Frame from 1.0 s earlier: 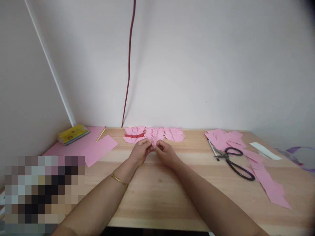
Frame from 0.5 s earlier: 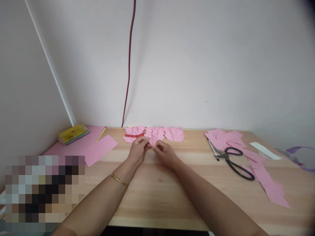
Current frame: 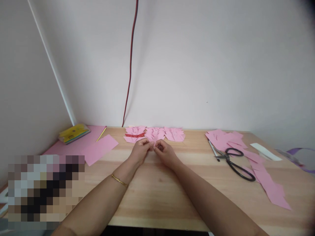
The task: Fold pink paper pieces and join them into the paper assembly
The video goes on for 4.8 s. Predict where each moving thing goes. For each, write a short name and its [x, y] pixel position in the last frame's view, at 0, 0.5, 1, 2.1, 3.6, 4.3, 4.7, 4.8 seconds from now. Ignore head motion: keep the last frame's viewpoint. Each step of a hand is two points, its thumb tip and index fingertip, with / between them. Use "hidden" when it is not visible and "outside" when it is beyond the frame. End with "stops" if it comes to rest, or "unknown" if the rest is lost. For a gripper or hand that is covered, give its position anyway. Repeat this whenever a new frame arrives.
left hand: [155, 143]/[152, 146] [158, 145]/[153, 150] [158, 147]/[154, 151] [155, 143]/[151, 147] [145, 134]/[152, 136] [153, 140]/[153, 143] stops
right hand: [155, 147]/[156, 148] [160, 141]/[160, 148] [165, 138]/[161, 144] [154, 147]/[155, 153] stops

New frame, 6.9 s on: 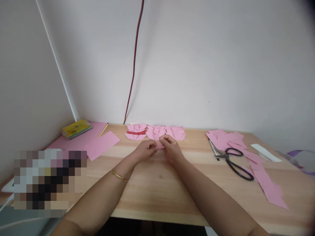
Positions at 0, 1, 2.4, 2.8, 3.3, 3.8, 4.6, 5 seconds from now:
left hand: [158, 149]/[156, 151] [154, 140]/[154, 141] [158, 143]/[156, 146] [160, 145]/[157, 147] [160, 146]/[158, 149] [158, 147]/[156, 149] [157, 141]/[153, 143] [156, 141]/[154, 143]
right hand: [161, 139]/[159, 141] [156, 142]/[157, 142] [158, 141]/[159, 143] [158, 142]/[158, 143] [159, 142]/[160, 144] [165, 135]/[164, 134] [158, 142]/[160, 145] [157, 143]/[159, 147]

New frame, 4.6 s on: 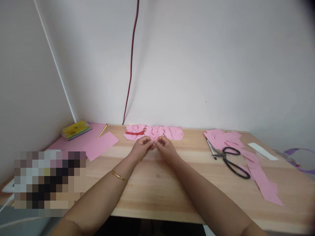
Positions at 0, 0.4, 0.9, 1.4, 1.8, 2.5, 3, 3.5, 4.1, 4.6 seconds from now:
left hand: [155, 141]/[152, 143] [154, 141]/[152, 143] [153, 139]/[149, 144] [149, 136]/[148, 141] [147, 134]/[148, 137] [155, 142]/[152, 145] stops

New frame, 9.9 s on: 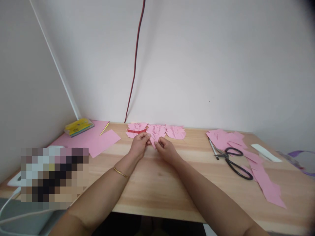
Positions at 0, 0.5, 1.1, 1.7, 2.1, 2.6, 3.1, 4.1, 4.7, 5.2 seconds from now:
left hand: [151, 134]/[150, 139] [153, 136]/[151, 140] [154, 137]/[152, 142] [153, 136]/[150, 141] [151, 134]/[149, 140] [155, 138]/[152, 145] [156, 139]/[154, 144] [155, 138]/[153, 143] [155, 139]/[152, 143] [154, 141]/[155, 142]
right hand: [156, 143]/[160, 147] [157, 142]/[161, 146] [157, 142]/[161, 147] [156, 142]/[161, 147] [156, 142]/[160, 147] [156, 142]/[160, 147] [157, 141]/[161, 146] [157, 141]/[159, 146] [157, 141]/[159, 146] [160, 139]/[160, 135]

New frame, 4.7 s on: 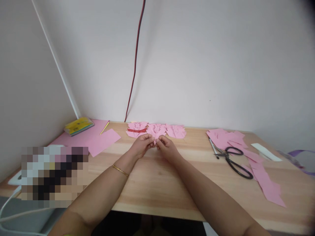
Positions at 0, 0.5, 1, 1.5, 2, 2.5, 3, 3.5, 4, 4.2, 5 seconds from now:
right hand: [157, 140]/[159, 145] [160, 138]/[160, 135] [158, 139]/[159, 142] stops

